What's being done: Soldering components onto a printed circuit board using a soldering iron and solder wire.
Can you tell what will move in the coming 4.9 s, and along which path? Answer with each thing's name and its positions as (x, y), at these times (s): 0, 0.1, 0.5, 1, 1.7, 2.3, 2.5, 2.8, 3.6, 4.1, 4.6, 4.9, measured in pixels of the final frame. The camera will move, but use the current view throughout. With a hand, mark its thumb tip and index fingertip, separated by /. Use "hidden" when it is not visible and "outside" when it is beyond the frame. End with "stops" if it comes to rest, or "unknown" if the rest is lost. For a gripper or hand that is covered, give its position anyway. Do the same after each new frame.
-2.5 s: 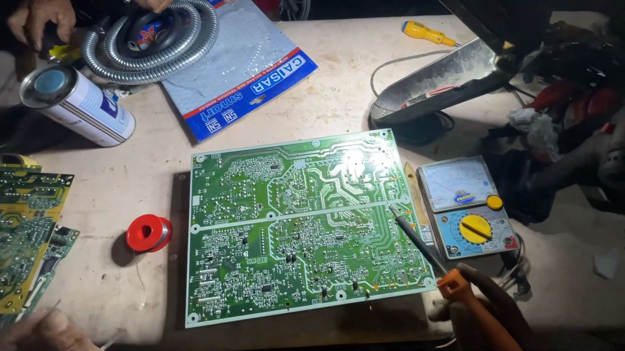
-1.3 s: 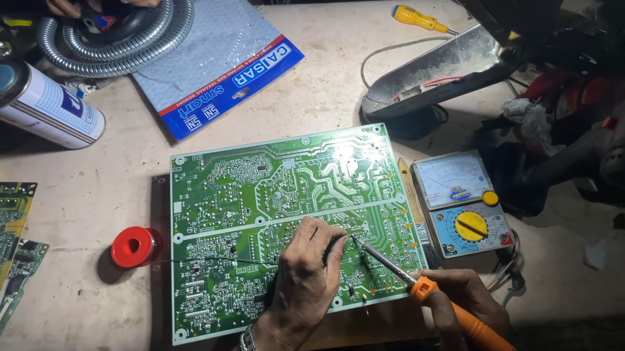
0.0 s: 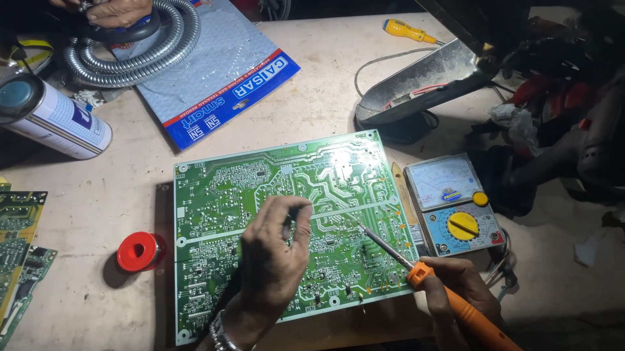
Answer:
orange-handled soldering iron: (421, 276) (422, 276) (418, 277) (415, 277) (412, 280) (408, 280) (409, 281) (408, 282) (408, 273) (402, 273) (397, 279) (395, 280)
solder wire: (330, 211) (344, 215) (347, 220) (346, 224) (345, 223) (347, 225) (347, 225) (346, 225) (339, 224) stops
left hand: (306, 211)/(306, 208) (332, 218)/(331, 217) (336, 224)/(333, 225) (337, 227)/(336, 227) (337, 227)/(335, 228) (338, 228)/(336, 228) (339, 228)/(336, 228) (337, 227)/(335, 228) (331, 226)/(329, 226) stops
right hand: (427, 278)/(420, 264) (428, 278)/(422, 264) (423, 275)/(418, 267) (418, 277)/(417, 265) (418, 289)/(419, 268) (413, 283)/(413, 266) (414, 285)/(414, 269) (413, 284)/(413, 268) (412, 274)/(407, 260) (409, 277)/(407, 257) (400, 280)/(401, 263) (397, 284)/(399, 265)

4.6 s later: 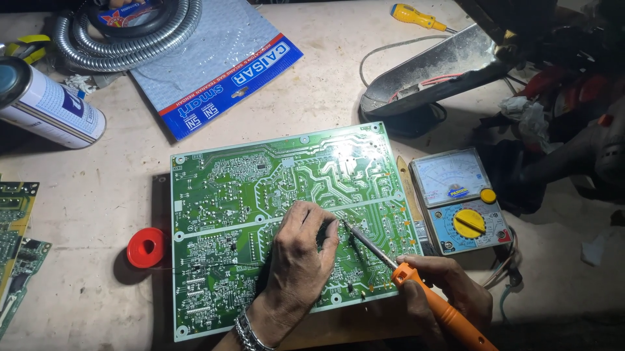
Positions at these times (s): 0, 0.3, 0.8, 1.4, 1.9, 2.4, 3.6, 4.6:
orange-handled soldering iron: (404, 276) (403, 278) (402, 280) (406, 279) (411, 276) (416, 269) (414, 269) (426, 266)
solder wire: (341, 219) (342, 218) (345, 219) (337, 219) (345, 221) (344, 223) (339, 218) (358, 217)
left hand: (333, 223)/(332, 224) (335, 223)/(334, 225) (336, 223)/(335, 225) (327, 225)/(328, 219) (337, 225)/(335, 222) (338, 226)/(336, 223) (331, 222)/(331, 216) (346, 222)/(345, 219)
right hand: (408, 278)/(409, 260) (406, 282)/(407, 263) (403, 285)/(408, 266) (408, 282)/(410, 265) (415, 282)/(415, 261) (420, 273)/(412, 260) (418, 274)/(414, 258) (431, 273)/(425, 255)

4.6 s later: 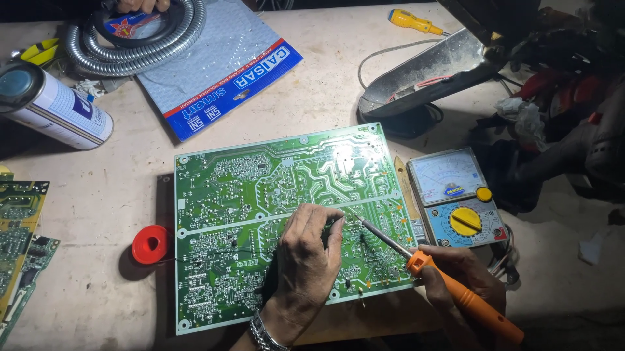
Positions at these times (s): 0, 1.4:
orange-handled soldering iron: (419, 263) (524, 285)
solder wire: (352, 214) (131, 317)
left hand: (341, 220)/(340, 217) (210, 302)/(213, 295)
right hand: (423, 269)/(418, 252) (572, 270)/(575, 294)

